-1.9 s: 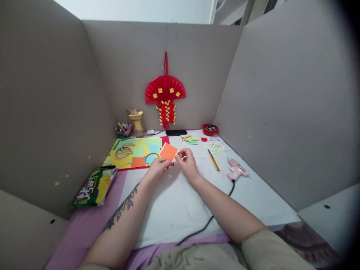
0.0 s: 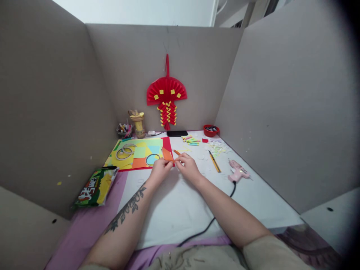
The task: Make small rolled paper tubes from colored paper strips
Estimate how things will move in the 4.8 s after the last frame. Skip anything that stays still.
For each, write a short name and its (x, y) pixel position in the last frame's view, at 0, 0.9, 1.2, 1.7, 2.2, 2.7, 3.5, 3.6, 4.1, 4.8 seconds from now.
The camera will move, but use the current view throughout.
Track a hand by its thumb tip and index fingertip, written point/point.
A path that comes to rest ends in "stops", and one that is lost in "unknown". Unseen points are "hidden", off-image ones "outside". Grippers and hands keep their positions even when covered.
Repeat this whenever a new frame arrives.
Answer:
orange paper square: (168, 155) (177, 157) (178, 163) (177, 166) (174, 166) (174, 168) (175, 167) (175, 167) (176, 160) (182, 176)
left hand: (172, 163)/(171, 170) (170, 165)/(167, 167) (169, 160)/(170, 162) (167, 160)/(170, 161) (168, 160)/(169, 163) (173, 162)/(175, 163) (173, 162)/(175, 163) (173, 162)/(175, 163) (166, 158)/(167, 159) (174, 173)/(178, 174)
right hand: (177, 161)/(173, 162) (196, 148)/(197, 142) (181, 157)/(182, 151) (181, 159)/(181, 153) (178, 160)/(176, 159) (177, 160)/(173, 161) (178, 160)/(174, 161) (177, 160)/(174, 161) (212, 148)/(212, 146) (184, 170)/(185, 163)

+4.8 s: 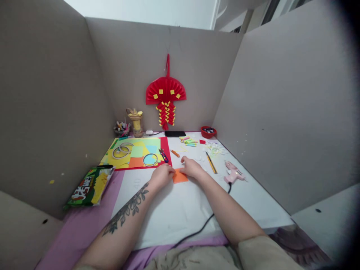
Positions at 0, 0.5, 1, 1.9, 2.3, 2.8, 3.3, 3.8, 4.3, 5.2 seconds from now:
yellow paper strip: hidden (182, 151) (185, 158) (177, 166) (178, 167) (179, 180) (177, 182) (178, 182) (178, 182) (181, 181)
left hand: (172, 173)/(176, 174) (172, 169)/(173, 168) (168, 170)/(171, 168) (173, 168)/(173, 171) (173, 168)/(174, 172) (172, 180)/(176, 177) (173, 180)/(177, 176) (173, 181)/(177, 177) stops
right hand: (181, 171)/(182, 164) (182, 151)/(182, 150) (187, 154)/(186, 156) (183, 167)/(180, 166) (182, 166)/(183, 167) (183, 178)/(184, 181) (180, 178)/(180, 181) (180, 179)/(180, 180) (180, 179)/(180, 181) (188, 177)/(189, 178)

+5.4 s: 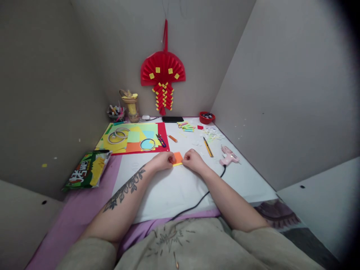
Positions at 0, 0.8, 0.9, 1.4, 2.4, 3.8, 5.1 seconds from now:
left hand: (169, 166)/(174, 163) (170, 165)/(174, 162) (170, 165)/(174, 162) (169, 165)/(176, 165) (169, 161)/(174, 163) (169, 159)/(174, 162) (166, 159)/(170, 159)
right hand: (184, 161)/(185, 162) (175, 163)/(179, 153) (176, 163)/(180, 153) (188, 160)/(188, 154) (206, 112)/(206, 112) (180, 122)/(178, 125) (182, 131)/(181, 132)

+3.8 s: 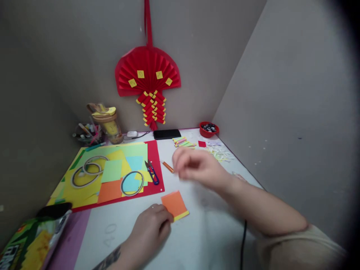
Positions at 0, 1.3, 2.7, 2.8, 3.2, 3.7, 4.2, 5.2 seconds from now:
yellow paper strip: hidden (179, 165) (173, 222) (173, 223) (173, 221) (167, 225) stops
left hand: (164, 227)/(172, 231) (158, 227)/(165, 223) (158, 222)/(161, 222) (161, 232)/(161, 233) (151, 223)/(145, 224) (162, 245)/(166, 230) (163, 247)/(166, 226) (164, 249)/(168, 233)
right hand: (180, 177)/(176, 175) (180, 160)/(179, 160) (172, 206)/(176, 202) (172, 205)/(177, 202) (172, 203)/(175, 201) (170, 205)/(171, 200) (170, 204)/(170, 200) (177, 199)/(177, 194)

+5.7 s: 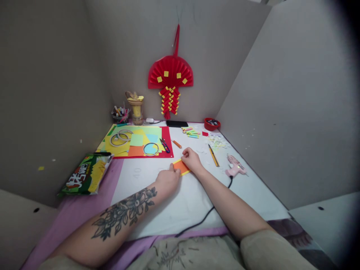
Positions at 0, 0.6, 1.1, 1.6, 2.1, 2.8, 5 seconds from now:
yellow paper strip: (186, 173) (186, 172) (184, 174) (179, 172) (177, 171) (178, 170) (181, 178)
left hand: (174, 179)/(175, 174) (173, 179)/(175, 175) (171, 164)/(173, 161) (172, 160)/(173, 162) (169, 157)/(170, 161) (169, 157)/(168, 161) (168, 165)/(170, 167)

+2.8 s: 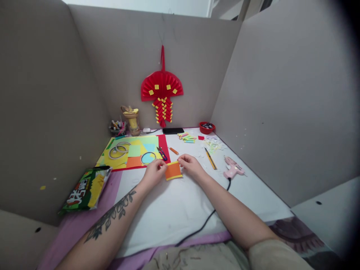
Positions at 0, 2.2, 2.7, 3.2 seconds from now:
yellow paper strip: (174, 177) (179, 185) stops
left hand: (166, 166)/(165, 169) (166, 173)/(168, 175) stops

